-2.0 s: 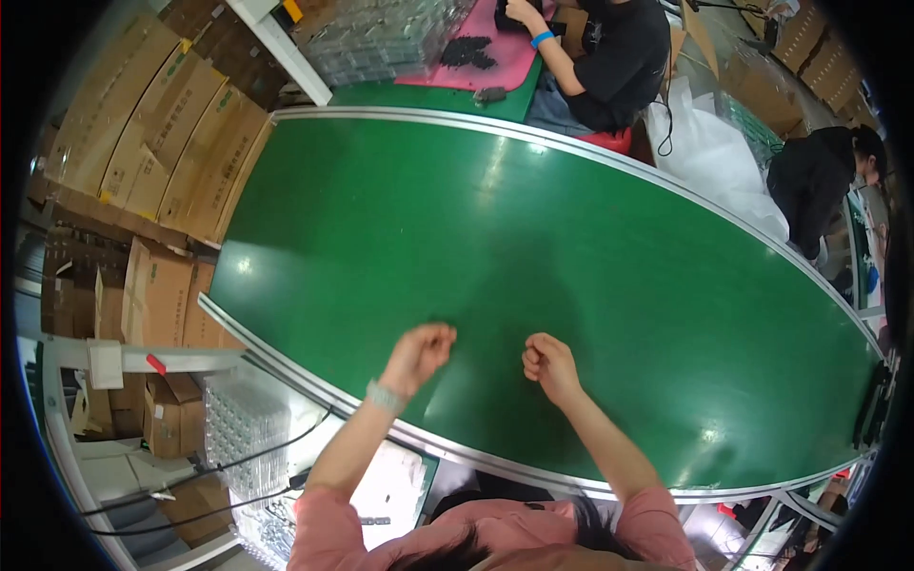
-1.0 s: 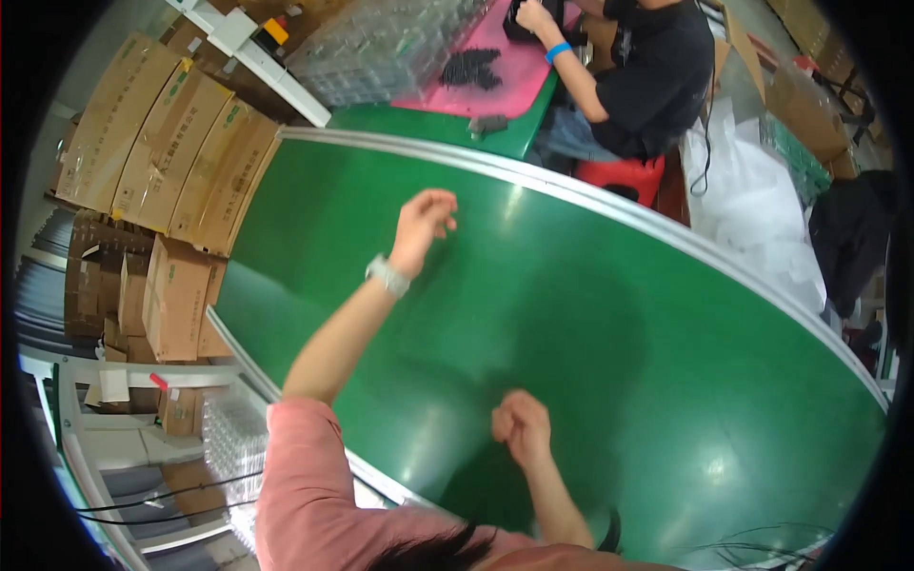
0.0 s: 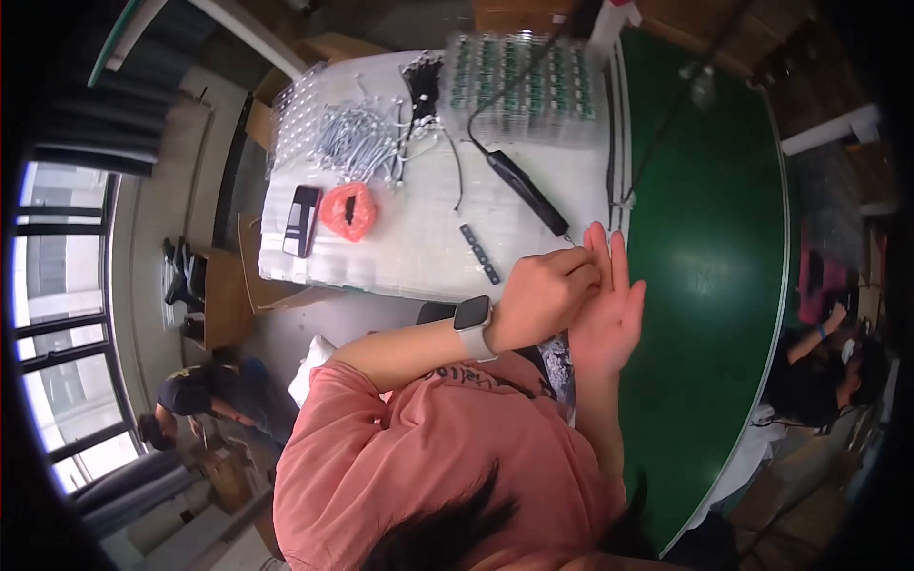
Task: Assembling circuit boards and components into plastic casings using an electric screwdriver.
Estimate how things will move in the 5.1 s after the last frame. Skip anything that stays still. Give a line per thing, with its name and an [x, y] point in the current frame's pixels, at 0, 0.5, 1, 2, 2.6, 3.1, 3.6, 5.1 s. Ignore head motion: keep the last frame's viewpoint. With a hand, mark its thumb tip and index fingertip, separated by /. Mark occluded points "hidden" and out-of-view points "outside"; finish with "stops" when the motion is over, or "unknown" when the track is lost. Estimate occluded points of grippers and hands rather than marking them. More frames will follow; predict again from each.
black electric screwdriver: [526, 191] [526, 191] [526, 191] [537, 193] [520, 140] [527, 141] [569, 158] [404, 182]
left hand: [586, 290]/[589, 281] [353, 224]/[351, 225] [324, 210]/[335, 203] [131, 367]/[142, 387] [327, 308]/[327, 309] [327, 322]/[330, 323] [327, 299]/[331, 300] [350, 208]/[348, 225]
right hand: [650, 281]/[615, 231] [433, 286]/[432, 277] [431, 296]/[438, 287] [541, 207]/[547, 180] [504, 149]/[534, 118] [510, 144]/[543, 121] [558, 154]/[594, 142] [407, 187]/[432, 149]

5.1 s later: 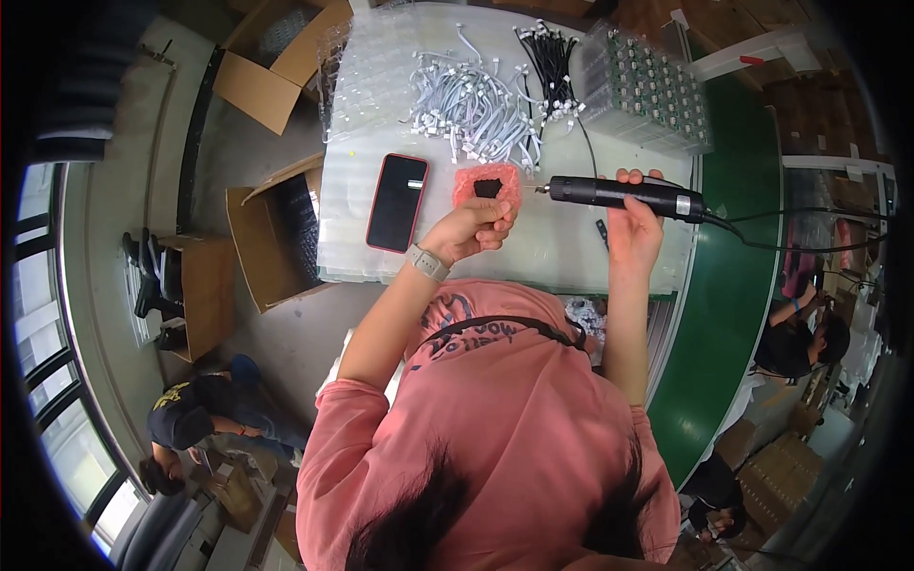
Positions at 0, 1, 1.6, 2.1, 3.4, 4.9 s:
black electric screwdriver: [623, 196] [692, 175] [704, 210] [696, 253] [649, 244] [882, 360]
left hand: [507, 201]/[505, 222] [487, 217]/[487, 212] [493, 227]/[493, 223] [577, 224]/[582, 227] [549, 243]/[543, 265] [482, 192]/[475, 187]
right hand: [626, 202]/[652, 170] [691, 166]/[712, 168] [699, 203]/[723, 199] [710, 262]/[730, 236] [659, 256]/[682, 221] unknown

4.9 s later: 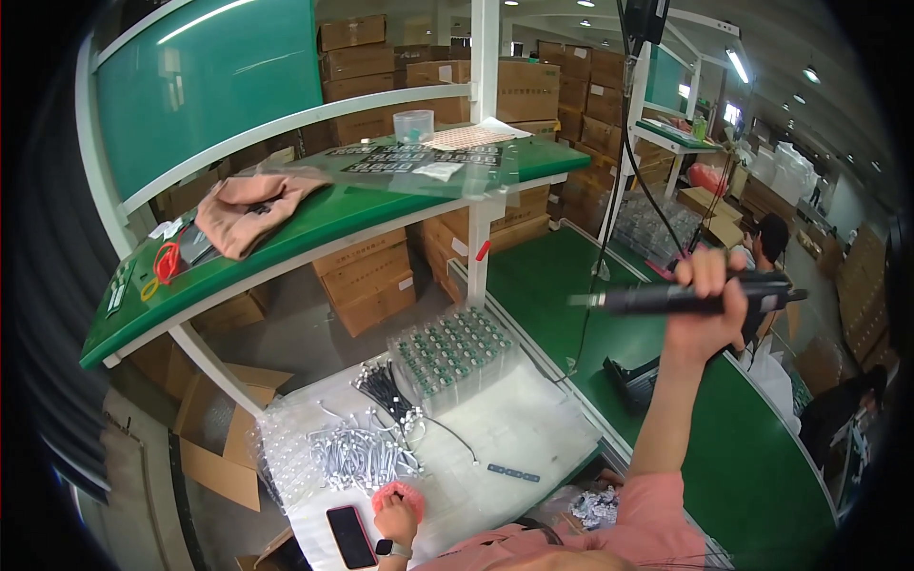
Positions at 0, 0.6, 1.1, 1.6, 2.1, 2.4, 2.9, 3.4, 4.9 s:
black electric screwdriver: [688, 297] [592, 102] [587, 105] [596, 106] [492, 69] [476, 75] [575, 86] [633, 294] [561, 395]
left hand: [404, 503]/[399, 502] [405, 493]/[394, 491] [404, 494]/[395, 494] [406, 494]/[395, 491] [412, 496]/[402, 494] [410, 497]/[401, 495] [408, 499]/[407, 499] [472, 423]/[511, 411] [487, 433]/[511, 447]
right hand: [733, 289]/[734, 263] [575, 82]/[590, 77] [586, 83]/[594, 82] [592, 81]/[601, 82] [477, 46]/[491, 47] [455, 52]/[472, 52] [592, 52]/[587, 53] [745, 252]/[691, 211] [618, 340]/[599, 331]

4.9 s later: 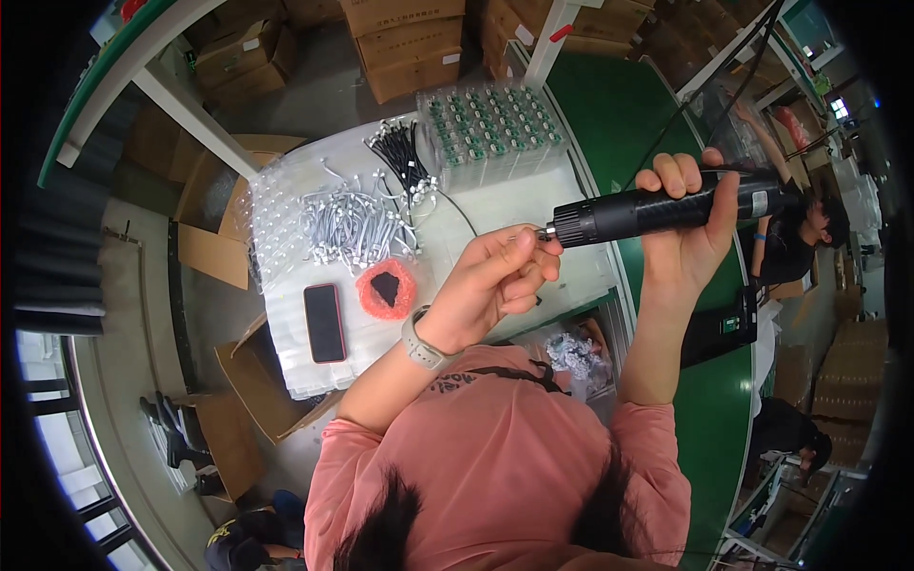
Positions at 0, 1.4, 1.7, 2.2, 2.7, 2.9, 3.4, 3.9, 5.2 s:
black electric screwdriver: [660, 208] [632, 253] [559, 238] [551, 232] stops
left hand: [526, 223]/[550, 253] [422, 279]/[435, 290] [389, 273]/[388, 277] [386, 280]/[384, 276] [384, 268]/[384, 270] [385, 263]/[384, 266] [384, 254]/[383, 259] [410, 274]/[409, 276] [477, 271]/[466, 269]
right hand: [737, 182]/[715, 158] [664, 217]/[655, 211] [581, 214]/[577, 226] [572, 216]/[575, 203] unknown

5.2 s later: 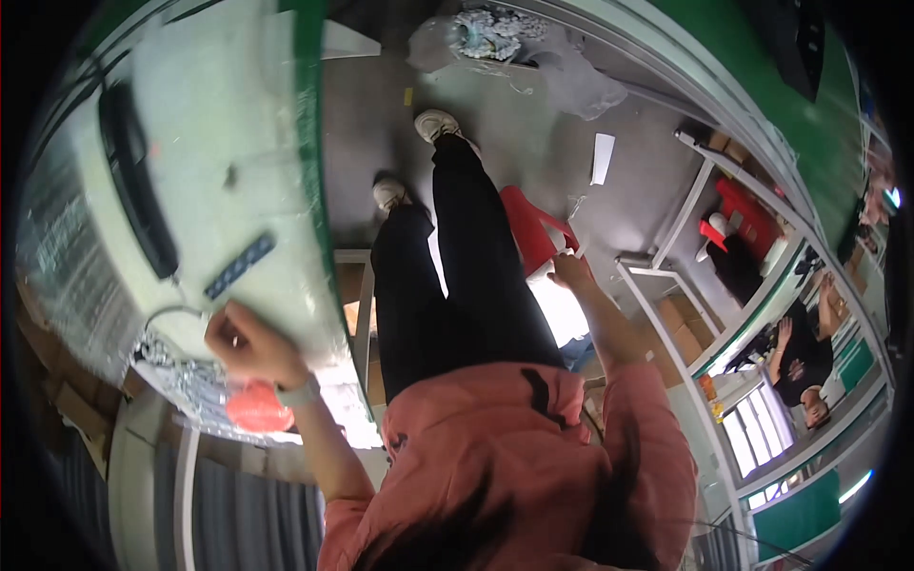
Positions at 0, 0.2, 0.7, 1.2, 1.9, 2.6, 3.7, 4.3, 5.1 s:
red plastic stool with white padding: [550, 271] [546, 278] [560, 278] [533, 226] [505, 189] hidden hidden hidden hidden
left hand: [230, 305]/[230, 312] [225, 317]/[226, 321] [237, 319]/[232, 317] [248, 327]/[231, 323] [243, 295]/[239, 292] [268, 271]/[257, 269] [262, 262]/[252, 257] [260, 269]/[248, 265] [192, 393]/[173, 387]
right hand: [548, 267]/[555, 263] [530, 278]/[537, 266] [529, 270]/[528, 263] [486, 230]/[488, 229] [500, 148]/[515, 124] unknown

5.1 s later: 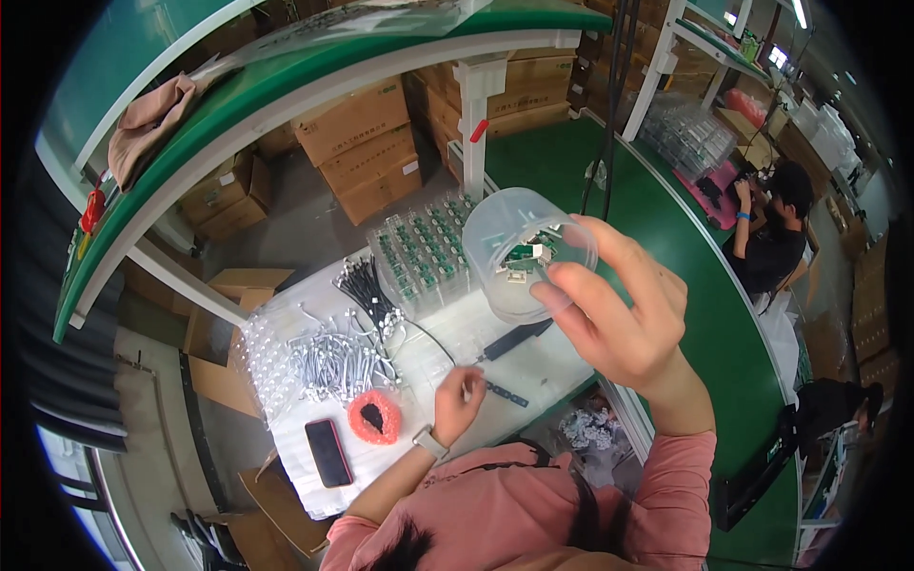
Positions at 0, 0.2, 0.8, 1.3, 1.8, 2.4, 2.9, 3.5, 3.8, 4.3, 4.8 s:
clear plastic cup of small circuit boards: [528, 254] [509, 283] [503, 330] [514, 343] [517, 346] [523, 338] [545, 338] [575, 357] [615, 407] [602, 417] [602, 418]
bunch of small green circuit boards: hidden hidden hidden hidden hidden hidden [557, 340] [712, 395] outside outside hidden
left hand: [481, 385]/[478, 372] [464, 359]/[462, 280] [463, 373]/[516, 268] [484, 382]/[516, 277] [469, 371]/[525, 291] [495, 345]/[536, 294] [541, 334]/[560, 315] [569, 342]/[600, 357] [611, 381]/[627, 405] [599, 392]/[613, 418] [600, 394]/[619, 418]
right hand: [551, 283]/[572, 269] [541, 306]/[555, 291] [555, 368]/[553, 344] [541, 335]/[542, 312] [548, 338]/[552, 334] [584, 344]/[573, 319] [557, 341]/[559, 341] [724, 406]/[720, 393] outside outside outside

